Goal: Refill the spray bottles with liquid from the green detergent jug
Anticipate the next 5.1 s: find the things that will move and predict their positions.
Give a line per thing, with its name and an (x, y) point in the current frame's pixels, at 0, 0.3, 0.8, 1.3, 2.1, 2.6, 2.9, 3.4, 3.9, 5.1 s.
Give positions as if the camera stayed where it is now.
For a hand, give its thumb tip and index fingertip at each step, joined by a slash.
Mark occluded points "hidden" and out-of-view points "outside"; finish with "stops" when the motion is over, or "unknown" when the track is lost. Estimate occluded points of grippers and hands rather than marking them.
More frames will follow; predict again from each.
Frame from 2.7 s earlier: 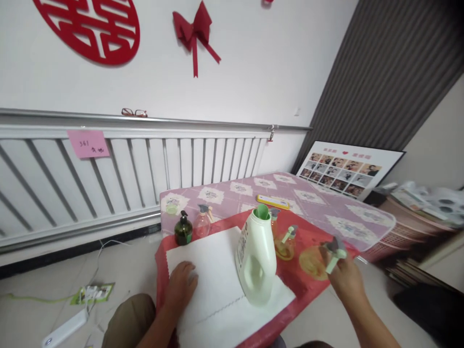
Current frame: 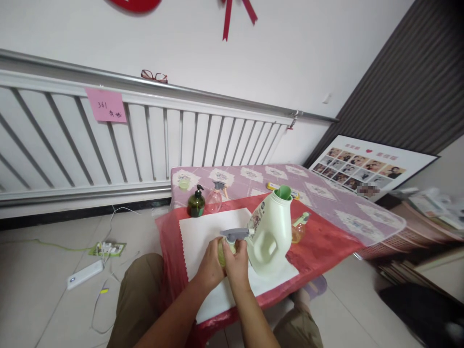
yellow spray bottle: (223, 252) (222, 253) (222, 253) (227, 252) (225, 254) (225, 253) (226, 253) (226, 252) (215, 237) (235, 187)
gray trigger spray head: (236, 234) (233, 232) (231, 232) (245, 220) (205, 225) (195, 224) (195, 230) stops
green detergent jug: (270, 233) (270, 233) (270, 233) (270, 233) (270, 233) (270, 233) (270, 233) (274, 236) (273, 248) (251, 247)
right hand: (224, 241)/(230, 240) (225, 242)/(232, 234) (225, 241)/(230, 234) (237, 229)/(236, 230) (216, 227)/(210, 223) (196, 225)/(199, 219) (203, 231)/(203, 218) (278, 243)/(285, 240) (274, 247)/(271, 241) (250, 263)/(246, 253)

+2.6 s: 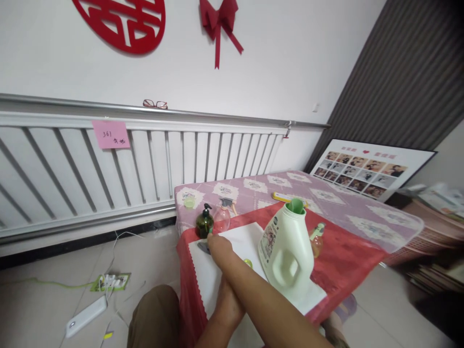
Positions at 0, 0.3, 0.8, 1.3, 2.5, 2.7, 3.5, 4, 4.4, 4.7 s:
yellow spray bottle: (242, 280) (242, 279) (242, 278) (229, 262) (246, 208) (246, 207) (246, 207) (250, 206) stops
gray trigger spray head: (204, 246) (205, 254) (207, 257) stops
green detergent jug: (287, 249) (287, 249) (290, 255) (291, 270) (267, 270) stops
right hand: (206, 249)/(209, 241) (217, 257)/(215, 242) (299, 264)/(305, 259) (296, 271)/(291, 263) (272, 291)/(266, 279) stops

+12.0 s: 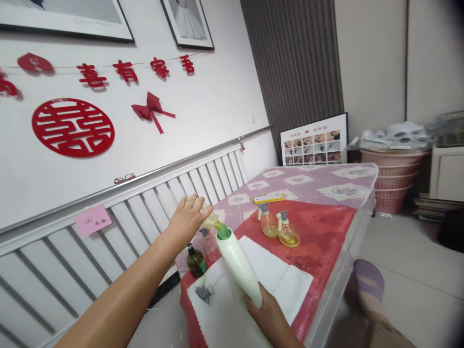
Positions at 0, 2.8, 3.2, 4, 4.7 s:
yellow spray bottle: (209, 218) (173, 298) (183, 295) (196, 291) (191, 291)
gray trigger spray head: (204, 294) hidden (180, 234) (179, 258) (189, 263)
green detergent jug: (241, 276) (217, 267) stops
left hand: (197, 214)/(210, 209) (179, 303)/(163, 293) (188, 308)/(173, 287) (201, 305)/(187, 280) (203, 304)/(188, 283)

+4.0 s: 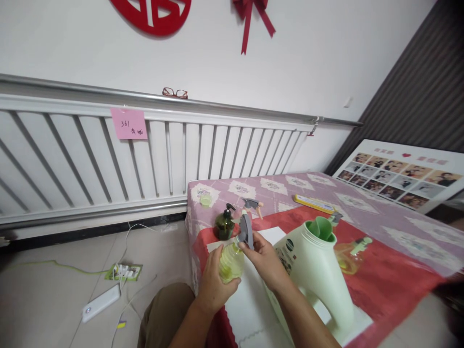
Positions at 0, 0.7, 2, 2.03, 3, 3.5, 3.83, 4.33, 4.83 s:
yellow spray bottle: (231, 262) (232, 264) (227, 262) (227, 262) (234, 248) (237, 243) (238, 242) (236, 245) (236, 245)
gray trigger spray head: (245, 231) (250, 239) (245, 239) (245, 239) (248, 226) (248, 222) (250, 224) stops
green detergent jug: (312, 276) (312, 276) (312, 276) (312, 276) (312, 276) (312, 276) (312, 276) (312, 276) (339, 298)
left hand: (233, 279)/(222, 245) (234, 277)/(224, 249) (235, 267)/(220, 247) (235, 267)/(220, 247) (224, 263)/(216, 243) (221, 259)/(217, 244) (220, 259)/(218, 244) (218, 260)/(216, 248) (246, 277)/(242, 268)
right hand: (238, 241)/(237, 237) (238, 251)/(241, 245) (234, 250)/(233, 246) (234, 250)/(233, 247) unknown

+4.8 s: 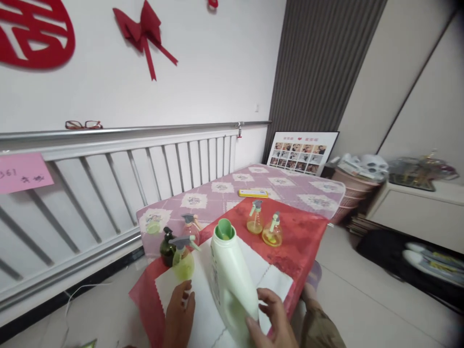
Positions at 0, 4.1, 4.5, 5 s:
green detergent jug: (234, 282) (253, 253) stops
yellow spray bottle: (272, 235) (206, 330) (197, 337) (190, 338)
gray trigger spray head: (276, 219) (210, 278) (204, 286) (199, 285)
left hand: (190, 293)/(189, 284) (214, 341)/(195, 309) outside/(179, 319) outside/(171, 320)
right hand: (249, 313)/(252, 292) (202, 296)/(203, 286) (197, 307)/(198, 289) (190, 307)/(193, 290)

